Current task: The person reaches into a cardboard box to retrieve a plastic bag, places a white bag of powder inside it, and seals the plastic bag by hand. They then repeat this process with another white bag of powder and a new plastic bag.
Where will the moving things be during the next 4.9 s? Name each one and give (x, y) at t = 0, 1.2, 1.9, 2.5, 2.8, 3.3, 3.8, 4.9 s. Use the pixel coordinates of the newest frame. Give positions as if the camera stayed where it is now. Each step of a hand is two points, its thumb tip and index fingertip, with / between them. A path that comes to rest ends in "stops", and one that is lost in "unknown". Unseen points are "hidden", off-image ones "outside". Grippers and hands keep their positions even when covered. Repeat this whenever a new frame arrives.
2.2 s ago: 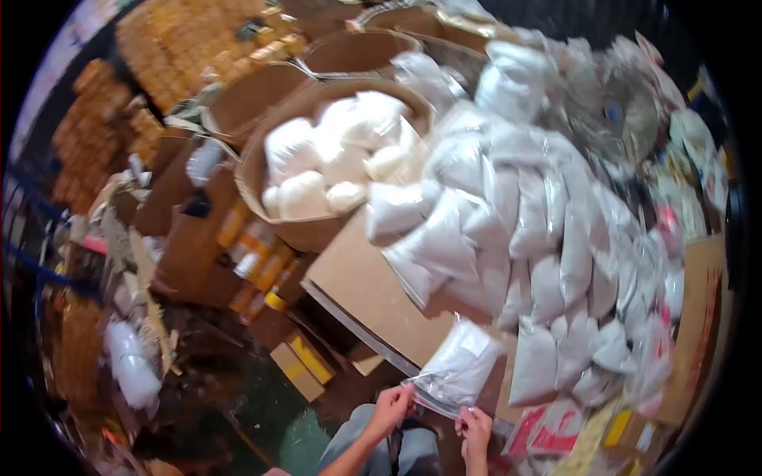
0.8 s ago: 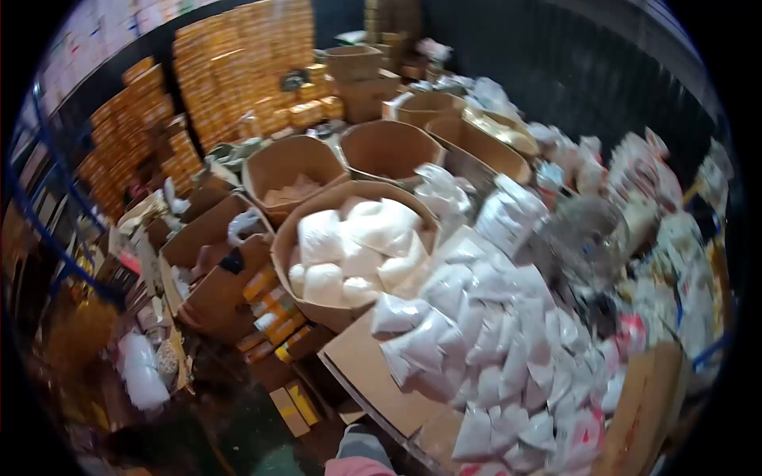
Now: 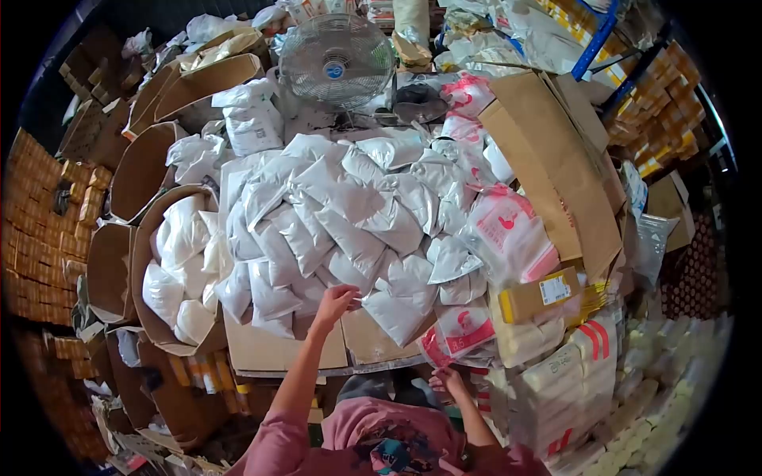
clear zip bag with red seal line: hidden hidden (515, 246) (294, 218) (351, 246) (455, 293) (447, 314) (422, 326)
left hand: (353, 292)/(358, 290) (341, 231)/(340, 235) (323, 323)/(324, 328) (319, 349)/(320, 351) (313, 360)/(313, 361) (396, 325)/(395, 320) (451, 298)/(449, 299) (420, 320)/(422, 320)
right hand: (436, 372)/(433, 374) (528, 258)/(535, 249) (533, 258)/(539, 253) (341, 266)/(339, 266) (269, 413)/(262, 408) (496, 285)/(498, 286) (455, 314)/(455, 309) (427, 336)/(429, 329)

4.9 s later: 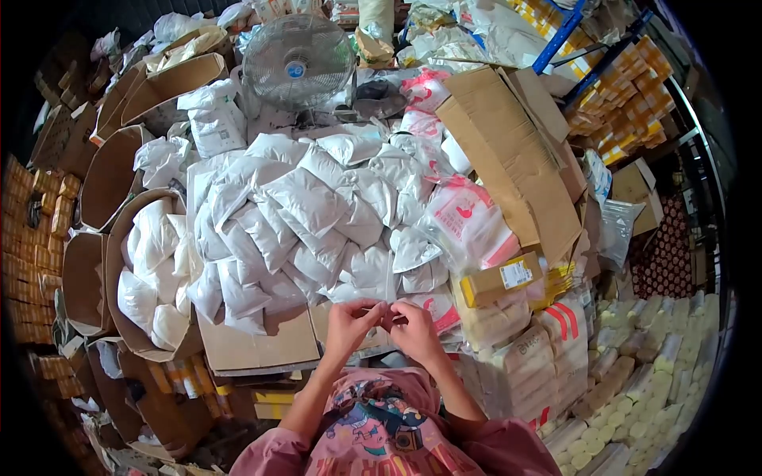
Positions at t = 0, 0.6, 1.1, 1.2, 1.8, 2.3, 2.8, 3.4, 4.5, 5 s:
clear zip bag with red seal line: (383, 312) (382, 318) (374, 314) (375, 315) (380, 325) (388, 324) (390, 314) (397, 305) (389, 321) (395, 338)
left hand: (381, 306)/(383, 306) (379, 314)/(379, 313) (375, 322)/(375, 321) (377, 325)/(376, 322) (386, 338)/(381, 332) (392, 334)/(386, 327) (401, 332)/(389, 322) (398, 323)/(394, 319) (391, 340)/(387, 333) (393, 352)/(389, 348)
right hand: (389, 321)/(390, 314) (384, 331)/(386, 323) (379, 334)/(381, 310) (383, 330)/(381, 316) (391, 326)/(381, 327) (399, 324)/(389, 323) (399, 320)/(392, 317) (405, 313)/(398, 312) (392, 330)/(396, 331) (396, 344)/(401, 346)

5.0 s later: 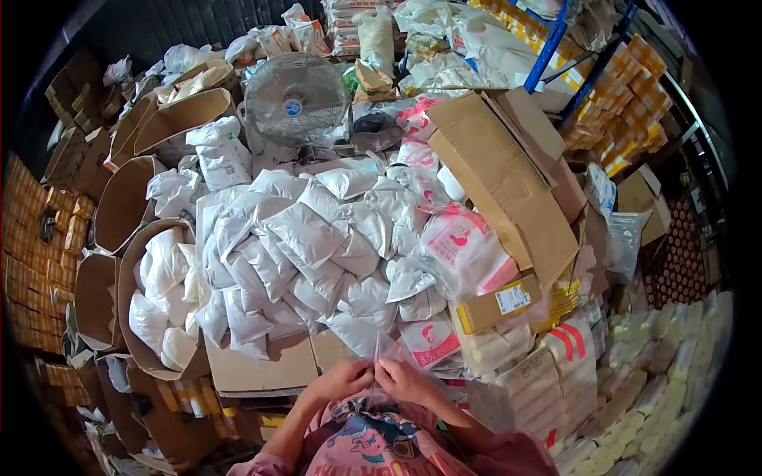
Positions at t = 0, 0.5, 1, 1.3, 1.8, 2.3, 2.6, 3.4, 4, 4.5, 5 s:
clear zip bag with red seal line: (376, 363) (357, 365) (348, 345) (350, 352) (323, 356) (300, 347) (286, 328) (323, 301) (347, 274) (326, 366) (321, 407)
white powder pouch with label: (302, 234) (302, 234) (302, 234) (302, 234) (302, 234) (302, 234) (302, 234) (302, 234) (301, 232) (318, 332) (320, 376)
left hand: (373, 375)/(372, 372) (336, 356)/(329, 359) (312, 341)/(306, 341) (312, 355)/(305, 352) (299, 346)/(304, 361) (289, 361)/(291, 343) (243, 336)/(244, 332) (300, 268)/(298, 270) (308, 249)/(312, 266) (308, 334)/(302, 356) (311, 382)/(305, 397)
right hand: (377, 369)/(383, 370) (371, 359)/(383, 361) (382, 332)/(392, 335) (383, 335)/(391, 335) (329, 380)/(334, 365) (317, 360)/(319, 359) (317, 322)/(320, 321) (343, 269)/(339, 261) (343, 244)/(344, 237) (363, 359)/(354, 351) (353, 400)/(348, 397)

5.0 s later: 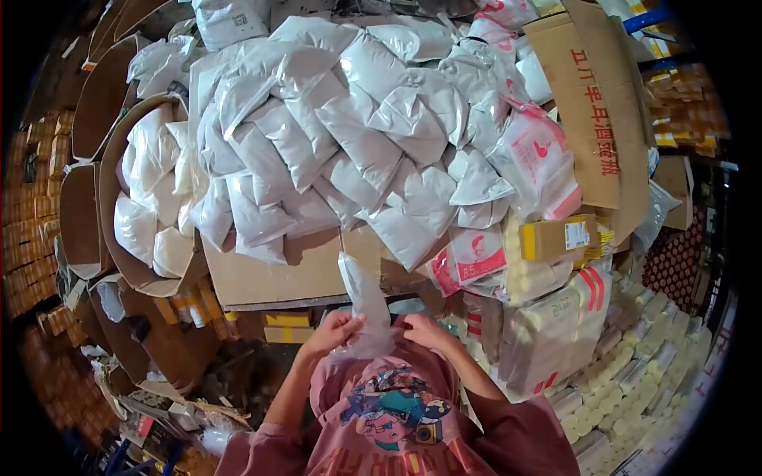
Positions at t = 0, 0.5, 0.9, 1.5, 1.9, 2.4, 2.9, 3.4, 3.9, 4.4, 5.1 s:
clear zip bag with red seal line: (369, 345) (348, 321) (356, 316) (350, 305) (344, 309) (344, 296) (344, 293) (356, 279) (356, 264) (348, 262) (347, 277)
white powder pouch with label: (366, 300) (353, 274) (356, 272) (355, 270) (354, 269) (353, 265) (353, 261) (355, 249) (355, 242) (350, 238) (349, 259)
left hand: (363, 318)/(353, 337) (339, 284)/(337, 302) (342, 281)/(341, 296) (331, 278)/(326, 279) (333, 287)/(329, 291) (333, 266)/(332, 271) (335, 259)/(338, 270) (327, 244)/(343, 246) (323, 239)/(331, 241) (327, 244)/(330, 239) (332, 268)/(336, 264)
right hand: (404, 331)/(397, 325) (375, 311)/(378, 298) (385, 307)/(379, 303) (381, 298)/(386, 298) (377, 299)/(371, 293) (371, 283)/(369, 288) (377, 277)/(370, 274) (379, 243)/(371, 243) (379, 232)/(381, 229) (362, 220)/(370, 217) (371, 256)/(372, 256)

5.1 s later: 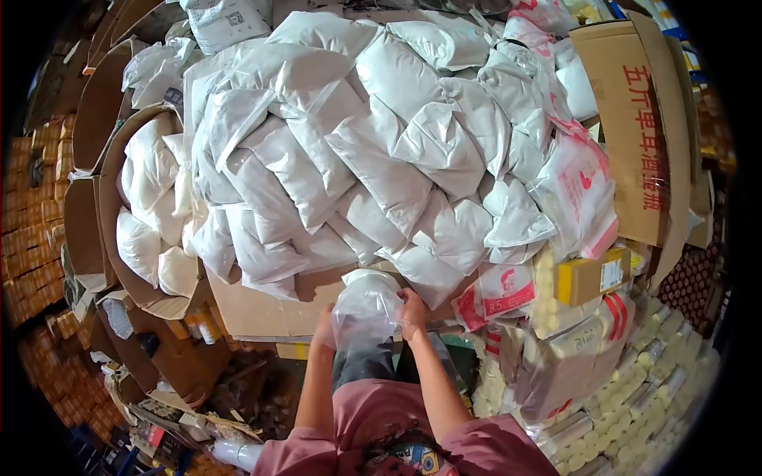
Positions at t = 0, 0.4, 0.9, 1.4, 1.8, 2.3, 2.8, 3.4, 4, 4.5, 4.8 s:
clear zip bag with red seal line: (366, 321) (367, 325) (383, 329) (368, 356) (373, 418) (395, 432) (372, 336) (374, 312) (374, 337) stops
white powder pouch with label: (368, 301) (370, 301) (381, 305) (368, 355) (375, 424) (395, 430) (372, 336) (374, 312) (374, 334) stops
left hand: (349, 312)/(353, 306) (359, 308)/(362, 297) (365, 306)/(359, 308) (353, 377)/(365, 350) (316, 445)/(325, 428) (332, 444)/(340, 430) (336, 362)/(340, 353) (352, 341)/(350, 334) (346, 350)/(344, 352) (341, 351)/(340, 351) (332, 354)/(333, 358)
right hand: (392, 299)/(394, 299) (391, 296)/(389, 295) (401, 290)/(399, 291) (409, 369)/(408, 364) (445, 446)/(431, 446) (463, 440)/(447, 420) (417, 343)/(415, 343) (397, 328)/(400, 327) (402, 334)/(412, 332) (407, 334)/(412, 328) (408, 337)/(405, 340)

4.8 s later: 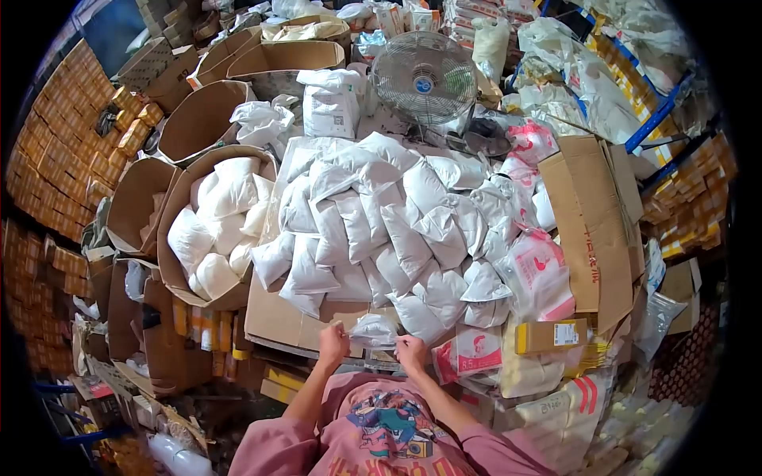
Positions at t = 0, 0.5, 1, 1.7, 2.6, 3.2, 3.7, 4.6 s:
clear zip bag with red seal line: (373, 332) (367, 321) (362, 318) (363, 344) stops
white powder pouch with label: (373, 330) (367, 321) (362, 312) (363, 340) stops
left hand: (343, 336)/(343, 338) (337, 314)/(335, 316) (337, 337)/(337, 331) (339, 371)/(335, 368) (374, 381)/(375, 380) (373, 382)/(372, 383) (373, 378)/(374, 379) (373, 386)/(372, 382)
right hand: (398, 338)/(396, 342) (391, 311)/(391, 315) (382, 341)/(380, 341) (382, 375)/(380, 372) (378, 384)/(382, 380) (378, 386)/(383, 383) (378, 381)/(381, 375) (381, 379)/(381, 379)

